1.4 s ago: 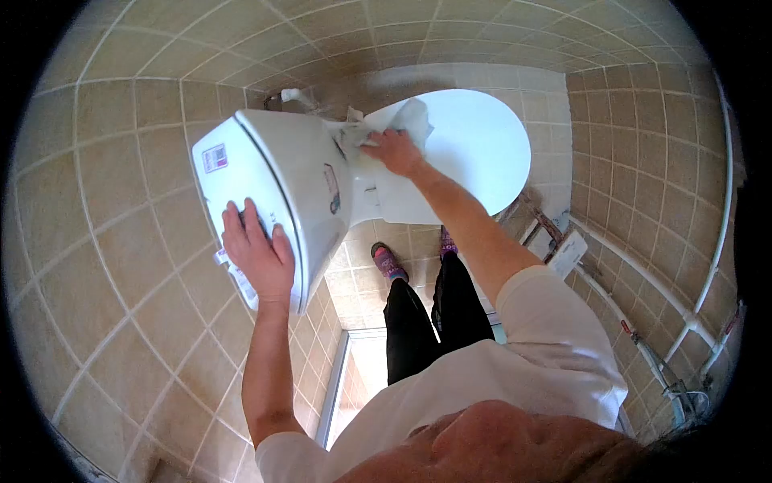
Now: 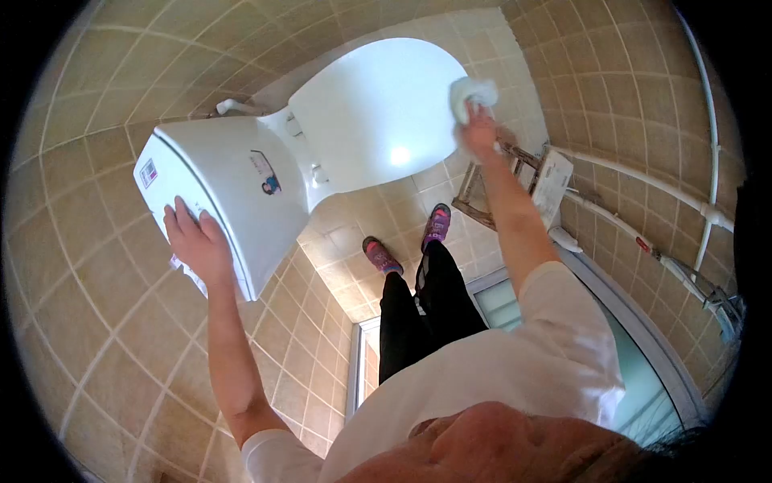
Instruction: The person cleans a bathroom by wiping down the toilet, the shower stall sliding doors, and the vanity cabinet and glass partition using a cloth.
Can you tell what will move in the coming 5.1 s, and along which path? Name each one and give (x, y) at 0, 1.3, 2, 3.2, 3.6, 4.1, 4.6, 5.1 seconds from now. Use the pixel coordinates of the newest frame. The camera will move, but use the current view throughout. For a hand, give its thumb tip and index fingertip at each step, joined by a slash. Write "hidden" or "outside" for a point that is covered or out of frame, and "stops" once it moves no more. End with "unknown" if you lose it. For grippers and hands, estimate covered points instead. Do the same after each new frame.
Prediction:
pale grey cleaning cloth: (472, 97) (526, 228) (480, 219) (402, 353) (387, 370) (392, 389) (432, 400) (448, 386)
small wooden stool: (525, 187) (525, 187) (518, 183) (439, 348) (417, 369) (418, 389) (454, 401) (463, 388)
left hand: (202, 217)/(176, 200) (187, 215)/(161, 197) (194, 213)/(165, 196) (404, 182)/(413, 158) (430, 302)/(444, 283) (425, 347)/(433, 329) (478, 360)/(482, 345) (449, 383)/(449, 367)
right hand: (460, 125)/(461, 98) (539, 234)/(530, 231) (501, 215)/(502, 210) (414, 355)/(431, 339) (393, 375)/(407, 362) (399, 392)/(414, 382) (436, 403)/(448, 393) (453, 391)/(459, 380)

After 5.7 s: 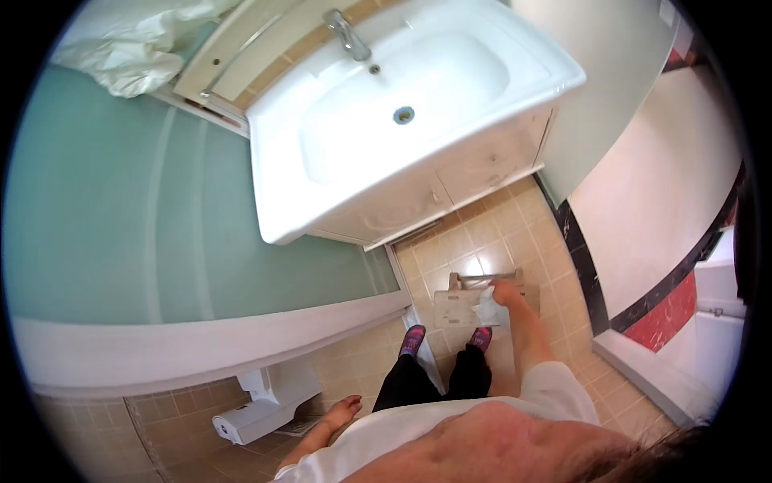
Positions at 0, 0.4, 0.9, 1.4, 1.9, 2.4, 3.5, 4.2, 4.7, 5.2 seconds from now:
pale grey cleaning cloth: (490, 308) (524, 359) (542, 366) (573, 338) (615, 304) hidden hidden (677, 430) (670, 418) (664, 353)
left hand: (360, 404)/(358, 396) (330, 382)/(336, 367) unknown
right hand: (494, 290)/(490, 284) (537, 347)/(538, 338) (547, 370)/(549, 360) (588, 337)/(586, 326) (650, 279)/(652, 251) unknown

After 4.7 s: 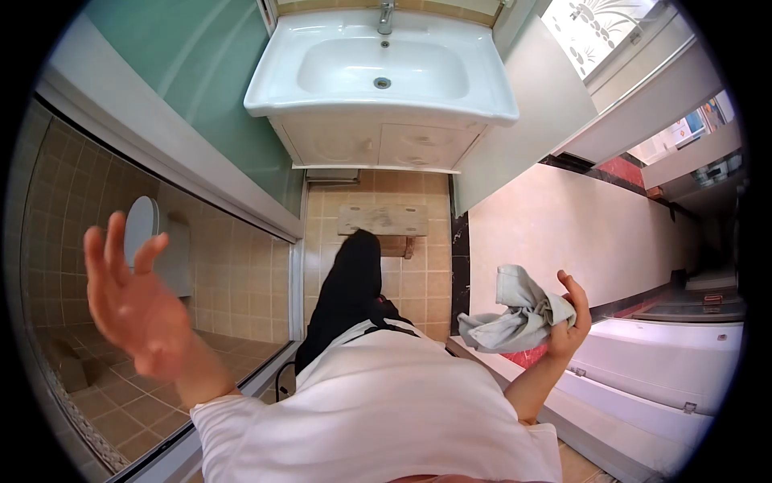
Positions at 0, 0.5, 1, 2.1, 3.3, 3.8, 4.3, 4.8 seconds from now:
pale grey cleaning cloth: (516, 314) (502, 237) (393, 14) hidden hidden hidden hidden hidden
left hand: (142, 389)/(77, 281) (125, 166)/(89, 153) unknown
right hand: (557, 308)/(569, 276) (546, 222)/(541, 188) outside unknown

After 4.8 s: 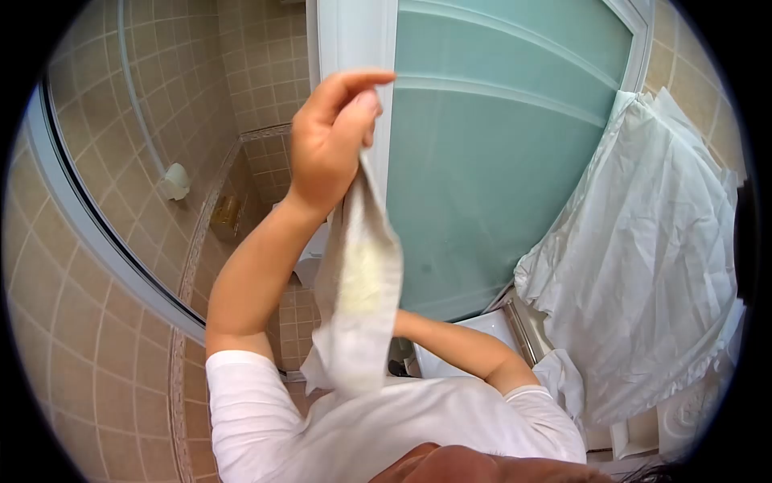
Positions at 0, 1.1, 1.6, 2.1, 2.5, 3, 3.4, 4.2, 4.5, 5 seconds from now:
pale grey cleaning cloth: (358, 290) (326, 19) outside outside outside (339, 65) (354, 52) (415, 66) (420, 69) (415, 80)
frosted glass sliding door with recessed handle: hidden hidden hidden hidden hidden hidden hidden (325, 150) (324, 136) (279, 127)
left hand: (367, 99)/(389, 78) (322, 74)/(318, 55) unknown
right hand: (345, 333)/(329, 300) (355, 9)/outside unknown

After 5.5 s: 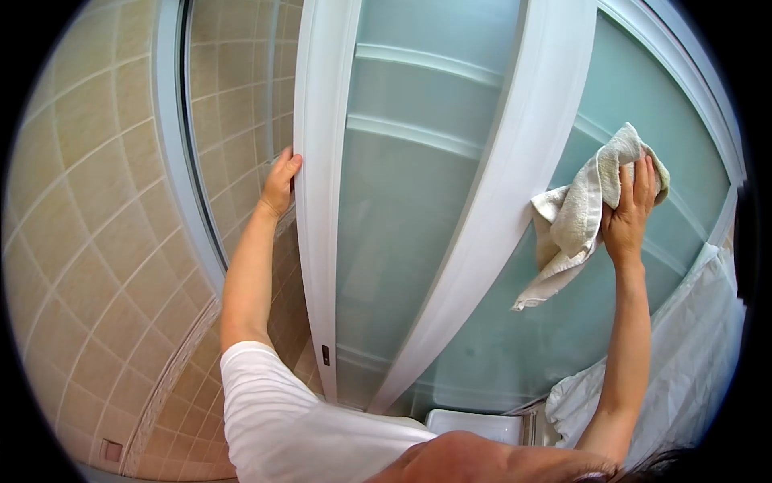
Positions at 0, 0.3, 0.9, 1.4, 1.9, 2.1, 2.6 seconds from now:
pale grey cleaning cloth: (585, 215) (584, 210) (584, 211) (586, 211) (585, 213) (585, 213) (537, 58)
frosted glass sliding door with recessed handle: (404, 199) (377, 211) (352, 206) (337, 207) (327, 202) (325, 205) (322, 180)
left hand: (300, 155)/(306, 145) (339, 182)/(322, 142) (287, 175)/(267, 135) (252, 168)/(238, 131) (237, 163)/(226, 131) (234, 164)/(225, 132) (180, 163)/(161, 143)

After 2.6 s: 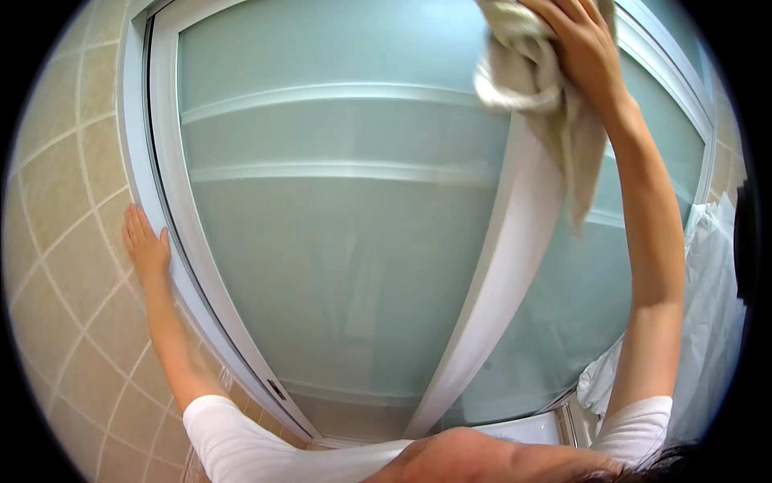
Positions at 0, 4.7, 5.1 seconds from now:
pale grey cleaning cloth: (549, 78) (236, 121) (224, 126)
right hand: (544, 24)/(527, 2) (174, 40)/(170, 21) unknown

